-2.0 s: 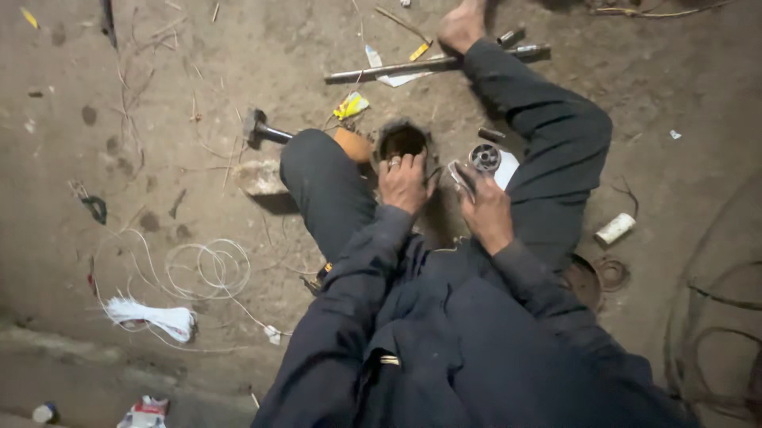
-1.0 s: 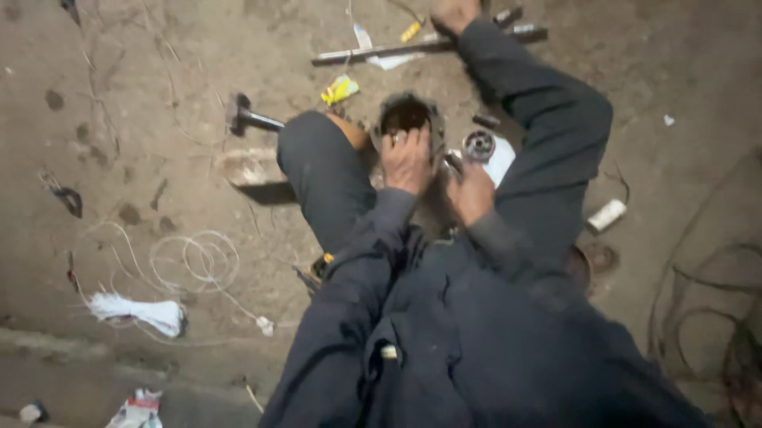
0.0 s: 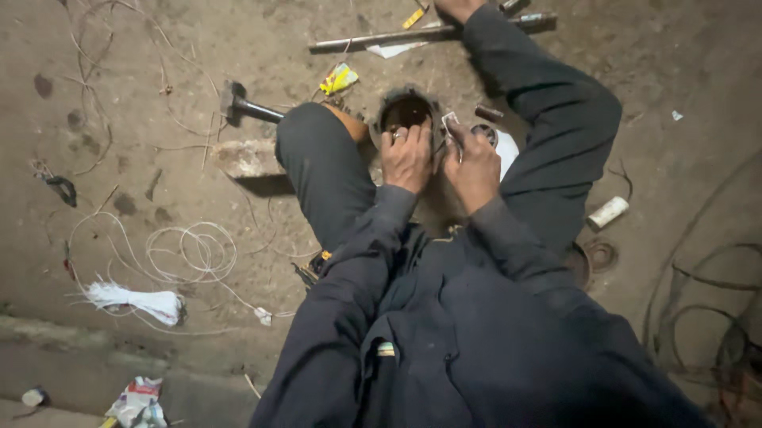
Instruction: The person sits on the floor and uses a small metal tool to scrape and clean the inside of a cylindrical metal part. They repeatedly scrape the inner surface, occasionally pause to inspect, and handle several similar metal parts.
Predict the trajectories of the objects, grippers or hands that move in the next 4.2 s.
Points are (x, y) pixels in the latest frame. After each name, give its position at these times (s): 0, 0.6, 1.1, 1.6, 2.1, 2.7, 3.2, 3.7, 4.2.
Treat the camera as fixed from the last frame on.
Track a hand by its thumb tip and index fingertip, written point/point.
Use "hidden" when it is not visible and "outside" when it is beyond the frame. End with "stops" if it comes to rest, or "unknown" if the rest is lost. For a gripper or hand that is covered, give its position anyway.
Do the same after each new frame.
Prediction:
small flat gray scraping tool: (452, 128) (453, 144) (452, 140) (453, 148) (457, 149) (463, 157) (456, 135) (457, 141) (456, 131)
right hand: (452, 147)/(453, 127) (450, 157)/(451, 136) (452, 153)/(452, 135) (449, 160)/(454, 141) (454, 156)/(459, 136) (456, 161)/(459, 142) (453, 151)/(456, 131) stops

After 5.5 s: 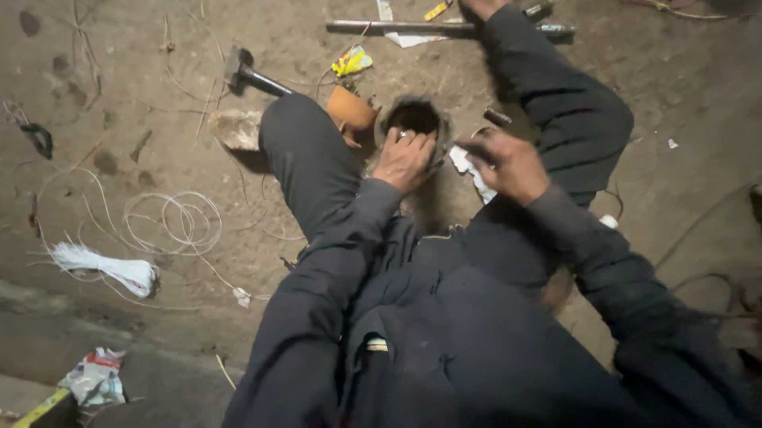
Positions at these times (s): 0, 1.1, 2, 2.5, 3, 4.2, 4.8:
cylindrical metal housing: (413, 126) (422, 103) (422, 101) (427, 98) (425, 100) stops
small flat gray scraping tool: (474, 151) (457, 132) (448, 110) (450, 93) (453, 88) (448, 141) (452, 144)
left hand: (432, 163)/(432, 137) (432, 135)/(431, 128) (430, 132)/(431, 109) (433, 133)/(430, 121) (430, 131)/(428, 122) (435, 141)/(432, 123) (436, 141)/(434, 121)
right hand: (470, 159)/(463, 137) (457, 144)/(455, 130) (464, 105)/(441, 108) (464, 98)/(448, 102) (465, 89)/(452, 95) (451, 153)/(458, 134) (454, 160)/(459, 141)

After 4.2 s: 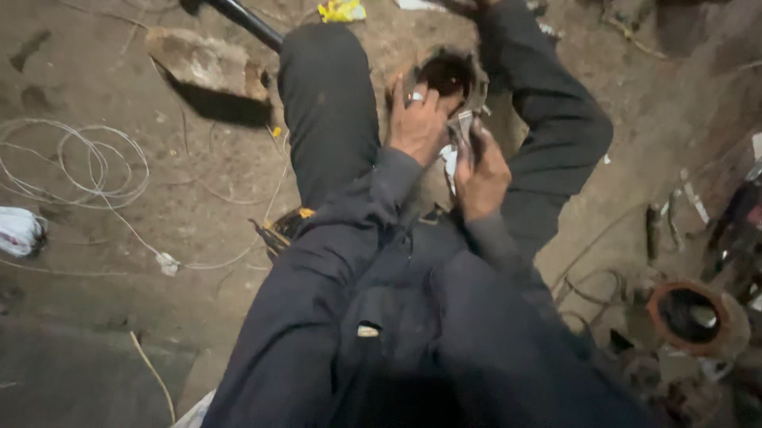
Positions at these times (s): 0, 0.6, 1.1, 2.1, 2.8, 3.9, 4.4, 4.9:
cylindrical metal housing: (446, 81) (445, 83) (446, 84) (440, 87) (439, 88) (442, 84) (426, 100) (421, 77)
small flat gray scraping tool: (464, 128) (467, 132) (466, 131) (488, 133) (492, 114) hidden (524, 159) (497, 138)
left hand: (443, 124)/(443, 104) (444, 125)/(447, 102) (443, 123)/(450, 100) (439, 136)/(441, 111) (441, 136)/(440, 111) (444, 105)/(441, 103) (432, 138)/(438, 126) (402, 122)/(416, 105)
right hand: (465, 142)/(477, 123) (465, 150)/(475, 130) (463, 146)/(474, 128) (501, 142)/(512, 123) (499, 125)/(503, 100) (546, 78)/(558, 67) (509, 162)/(517, 151) (484, 147)/(497, 126)

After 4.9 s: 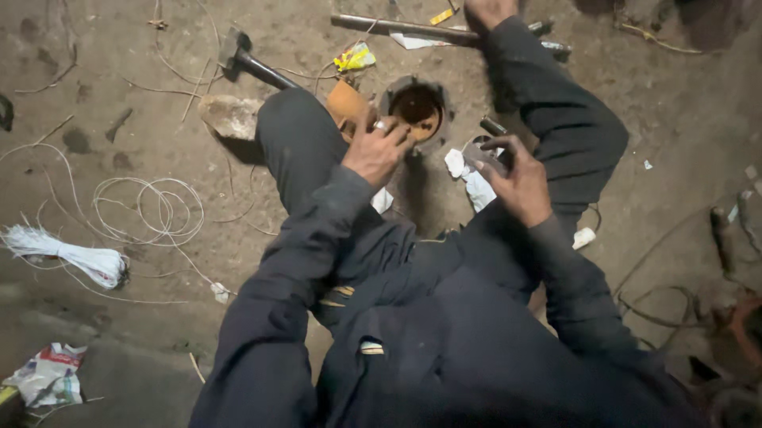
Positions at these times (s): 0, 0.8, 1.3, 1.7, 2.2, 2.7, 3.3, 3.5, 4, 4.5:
cylindrical metal housing: (413, 109) (487, 80) (445, 122) (435, 125) stops
small flat gray scraping tool: (491, 157) (501, 105) (499, 138) (459, 145) (456, 150) (461, 151) (452, 151) (451, 152) (453, 152) (464, 158)
left hand: (401, 151)/(412, 135) (489, 83)/(463, 40) (428, 129)/(419, 91) (418, 131)/(405, 96) (419, 134)/(399, 100) (419, 134)/(400, 102) (420, 132)/(411, 95) (421, 132)/(409, 95) (422, 132)/(410, 96) (418, 134)/(405, 101)
right hand: (478, 167)/(490, 145) (487, 118)/(508, 97) (485, 151)/(493, 124) (464, 156)/(450, 134) (463, 159)/(446, 143) (455, 159)/(448, 139) (460, 166)/(445, 138) (464, 177)/(447, 139) (460, 170)/(451, 138) (469, 175)/(450, 139)

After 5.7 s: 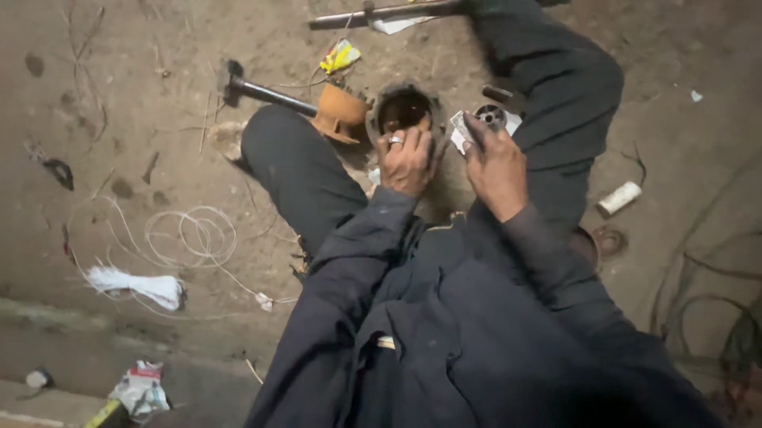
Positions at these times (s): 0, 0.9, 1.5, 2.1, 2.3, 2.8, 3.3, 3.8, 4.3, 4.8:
small flat gray scraping tool: (463, 128) (457, 127) (457, 132) (458, 137) (459, 139) (454, 139) (451, 132) stops
left hand: (442, 145)/(429, 137) (436, 146)/(421, 135) (440, 144)/(425, 131) (442, 146)/(426, 129) (440, 148)/(424, 120) (442, 152)/(424, 117) (440, 149)/(423, 118) (441, 152)/(424, 113) (434, 149)/(427, 114) (445, 148)/(430, 122)
right hand: (470, 148)/(465, 116) (460, 145)/(453, 119) (462, 149)/(454, 119) (462, 157)/(458, 129) (460, 152)/(461, 125) (454, 154)/(450, 130) stops

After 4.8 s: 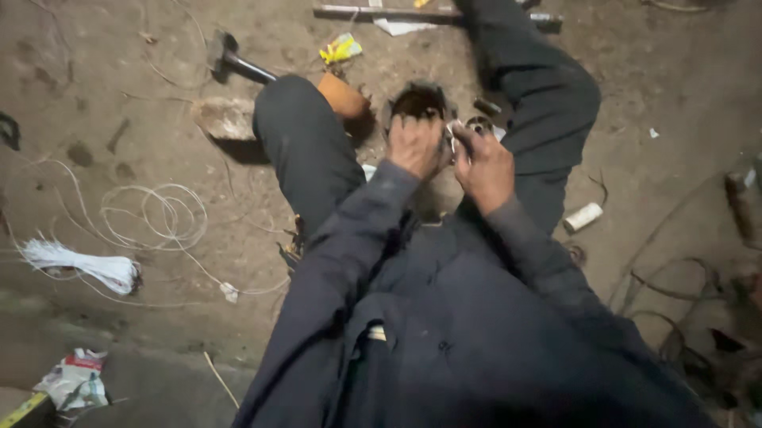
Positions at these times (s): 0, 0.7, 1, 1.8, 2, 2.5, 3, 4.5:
left hand: (446, 151)/(435, 124) (438, 142)/(436, 125) (439, 145)/(437, 130) (439, 144)/(437, 126) (445, 144)/(437, 131) (438, 145)/(436, 134) (433, 132)/(433, 105) (407, 114)/(406, 82)
right hand: (458, 152)/(457, 134) (461, 151)/(458, 131) (459, 150)/(458, 129) (457, 152)/(456, 131) (458, 166)/(458, 136) (459, 168)/(455, 132) (461, 170)/(458, 134) (460, 163)/(459, 138)

